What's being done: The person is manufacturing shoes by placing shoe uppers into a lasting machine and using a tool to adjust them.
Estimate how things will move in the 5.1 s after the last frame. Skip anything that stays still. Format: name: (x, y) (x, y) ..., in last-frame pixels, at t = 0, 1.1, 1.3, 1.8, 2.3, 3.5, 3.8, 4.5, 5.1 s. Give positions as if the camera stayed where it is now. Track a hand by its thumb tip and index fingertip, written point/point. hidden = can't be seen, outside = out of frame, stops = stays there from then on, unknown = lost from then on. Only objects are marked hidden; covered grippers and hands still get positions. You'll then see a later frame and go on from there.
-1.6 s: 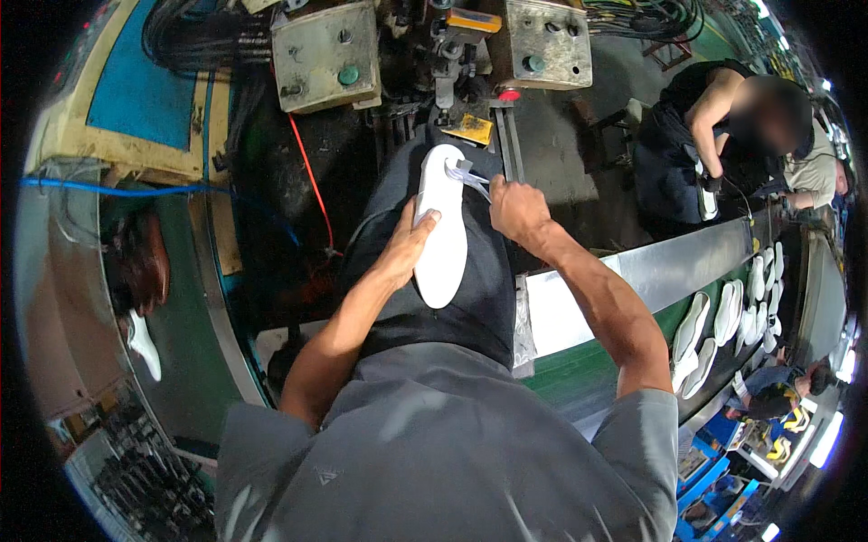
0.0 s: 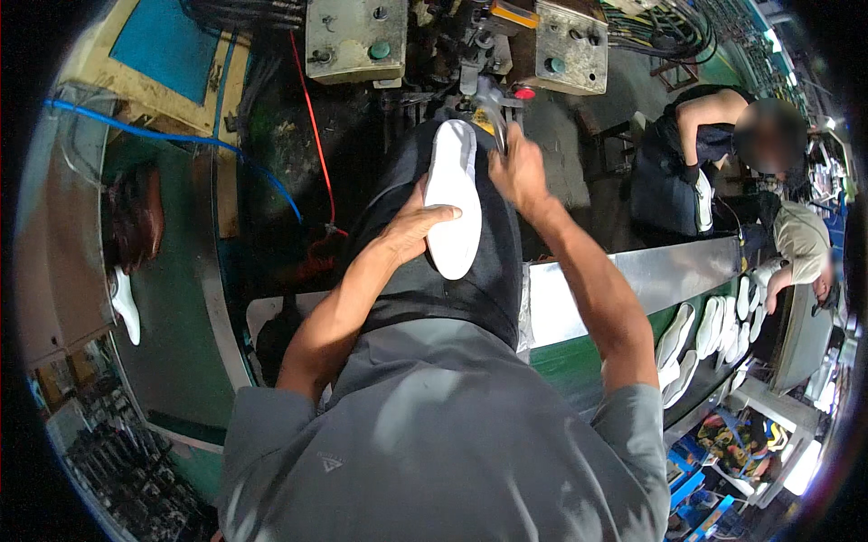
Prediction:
white lasted shoe: (452, 199) (302, 211) (213, 269) (166, 358) (126, 285) stops
metal lasting pliers: (495, 119) (468, 200) (477, 196) (508, 179) (591, 301) (564, 304) stops
white lasted shoe: (674, 335) (674, 335) (674, 335) (674, 335) (674, 335) (674, 335) (676, 338) (614, 359) (524, 218)
white lasted shoe: (667, 374) (667, 374) hidden hidden hidden (656, 379) (648, 391) stops
left hand: (458, 213)/(447, 171) (315, 240)/(318, 193) (236, 272)/(202, 257) (198, 358)/(198, 353) (378, 172)/(377, 149) (486, 234)/(498, 230) (491, 239)/(502, 235) (520, 253)/(535, 245) (532, 140)/(540, 129)
right hand: (491, 153)/(502, 140) (485, 230)/(489, 215) (496, 220)/(499, 206) (518, 200)/(523, 190) (583, 294)/(592, 309) (631, 385)/(638, 395) (647, 352)/(659, 361) (584, 357)/(591, 373) (518, 245)/(528, 215)

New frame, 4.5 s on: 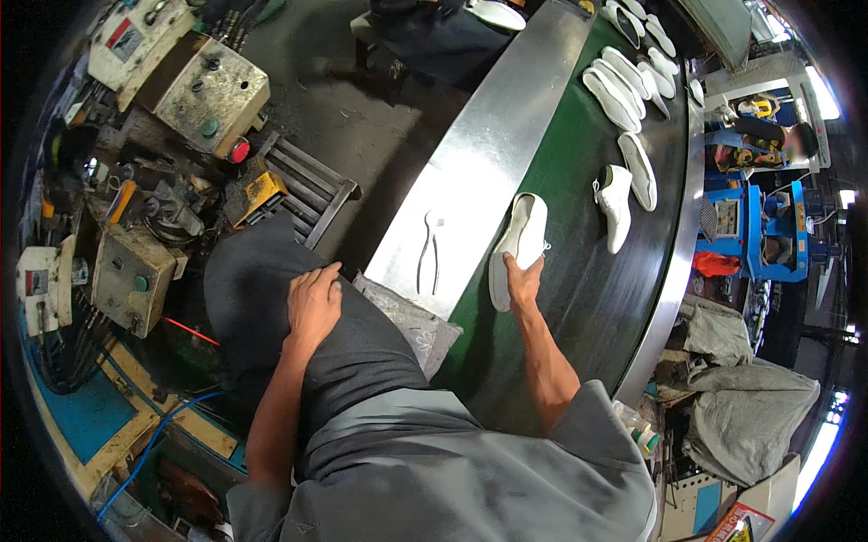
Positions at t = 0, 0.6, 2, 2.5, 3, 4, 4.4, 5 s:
white lasted shoe: (518, 248) (253, 315) (82, 213) (79, 192) (74, 183) (48, 160) (58, 157) (58, 157)
left hand: (334, 285)/(336, 265) (210, 253)/(207, 236) (226, 268)/(219, 264) (214, 276)/(212, 271) (210, 282)/(208, 278) (212, 282)/(209, 278) (209, 282)/(208, 276) (190, 287)/(188, 280)
right hand: (509, 259)/(536, 256) (289, 321)/(289, 272) (146, 247)/(103, 231) (118, 219)/(83, 208) (107, 210)/(77, 204) (66, 188)/(47, 181) (414, 256)/(409, 232) (581, 303)/(596, 306)

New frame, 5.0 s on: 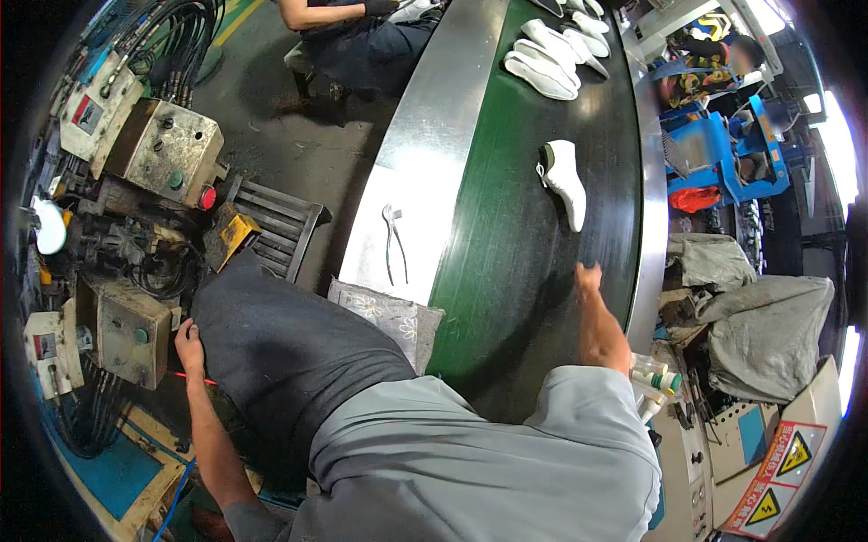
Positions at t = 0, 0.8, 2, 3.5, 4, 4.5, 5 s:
white lasted shoe: (47, 226) (47, 226) (47, 226) (47, 226) (74, 290) (149, 421) (172, 445)
white lasted shoe: (564, 182) (513, 228) (236, 364) (198, 286) (75, 234) (74, 234) (77, 241)
left hand: (191, 323)/(189, 317) (280, 268)/(281, 252) (196, 317)/(195, 305) (108, 285)/(106, 286) (81, 297)/(80, 276) (171, 432)/(180, 386) (203, 441)/(213, 400)
right hand: (574, 258)/(591, 259) (510, 262)/(511, 259) (226, 338)/(221, 288) (285, 309)/(250, 290) (125, 263)/(96, 248) (109, 260)/(85, 246) (113, 268)/(87, 253)

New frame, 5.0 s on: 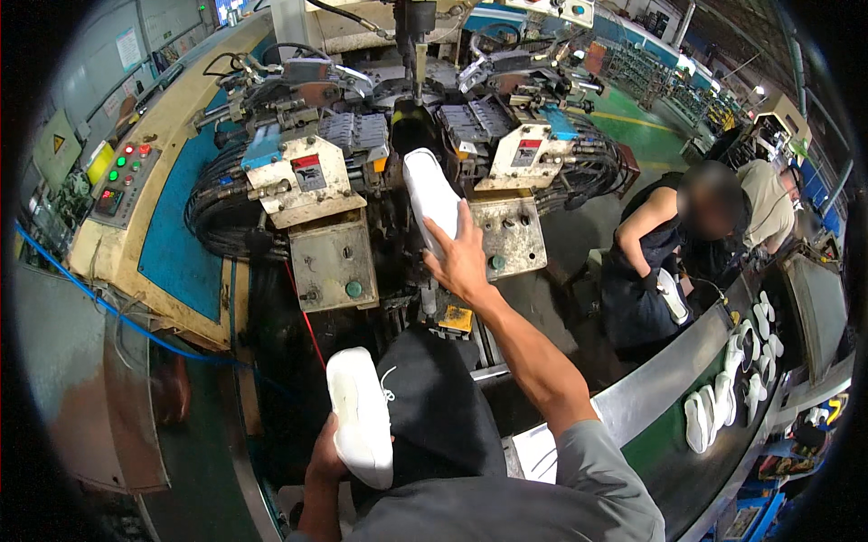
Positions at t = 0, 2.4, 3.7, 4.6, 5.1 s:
white lasted shoe: (359, 415) (225, 507) (171, 450) stops
white lasted shoe: (431, 202) (419, 149) stops
left hand: (331, 412)/(365, 402) (250, 527)/(227, 502) (498, 434)/(504, 429) (475, 371)/(483, 366) (359, 212)/(365, 214)
right hand: (429, 258)/(428, 221) (431, 386)/(431, 381) outside (571, 426)/(583, 413) (426, 383)/(439, 356)

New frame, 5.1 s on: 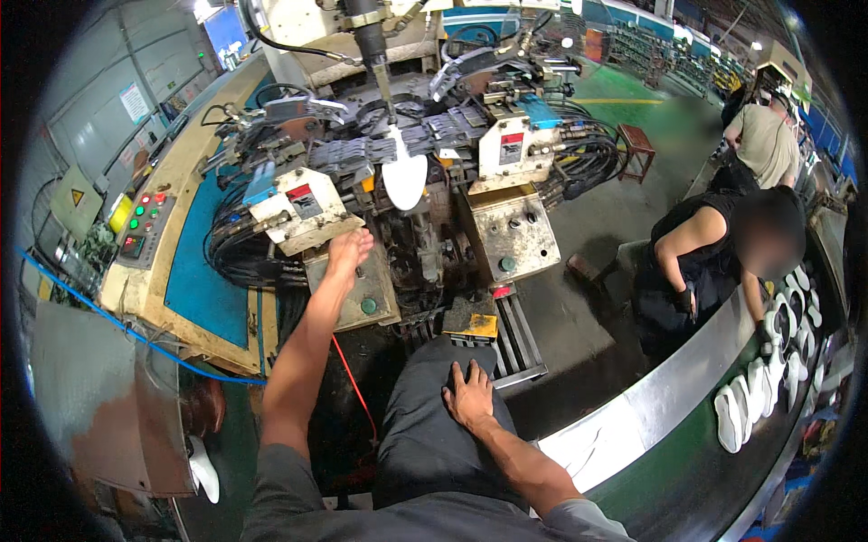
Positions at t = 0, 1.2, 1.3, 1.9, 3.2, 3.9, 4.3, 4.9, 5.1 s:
metal lasting pliers: (584, 453) (584, 453) (584, 453) (584, 453) (478, 457) (475, 448) (456, 472) (518, 431) (467, 433)
white lasted shoe: (404, 173) (450, 335) (452, 340) (451, 404) (466, 419) (466, 421) (463, 421) (443, 419) (446, 419)
left hand: (363, 231)/(371, 232) (429, 355)/(422, 307) (438, 367)/(426, 317) (428, 398)/(412, 346) (465, 467)/(441, 427) (460, 461)/(444, 430) (468, 481)/(449, 433) (455, 461)/(449, 422) (456, 461)/(448, 422)
right hand: (447, 391)/(459, 363) (490, 295)/(475, 271) (486, 299)/(473, 273) (475, 431)/(465, 383) (498, 472)/(510, 474) (501, 459)/(510, 451) (470, 481)/(481, 474) (514, 445)/(522, 432) (505, 449)/(507, 438)

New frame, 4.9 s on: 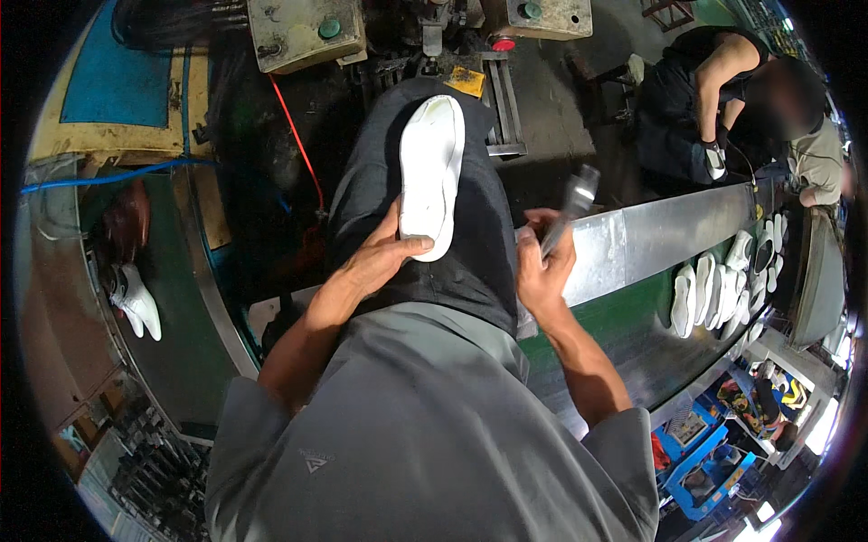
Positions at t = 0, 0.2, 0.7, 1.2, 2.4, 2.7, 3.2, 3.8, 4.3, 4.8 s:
metal lasting pliers: (570, 213) (464, 204) (468, 181) (465, 174) (510, 185) (590, 262) (581, 282) stops
white lasted shoe: (430, 178) (433, 173) (422, 160) (279, 187) (130, 404) stops
white lasted shoe: (682, 301) (682, 301) (682, 301) (682, 301) (682, 301) (682, 301) (682, 301) (667, 299) (639, 317) (584, 249)
left hand: (432, 244)/(423, 187) (432, 244)/(422, 187) (436, 247)/(420, 187) (374, 232)/(392, 186) (195, 300)/(192, 299) (395, 165)/(403, 149) (497, 220)/(510, 215) (360, 155)/(370, 151) (471, 157)/(482, 154) (593, 194)/(604, 151)
right hand: (518, 233)/(530, 217) (493, 235)/(498, 220) (489, 211)/(500, 202) (480, 210)/(485, 195) (491, 193)/(494, 195) (552, 255)/(564, 259) (581, 336)/(593, 341) (666, 313)/(680, 302) (621, 314)/(647, 321) (559, 258)/(584, 231)

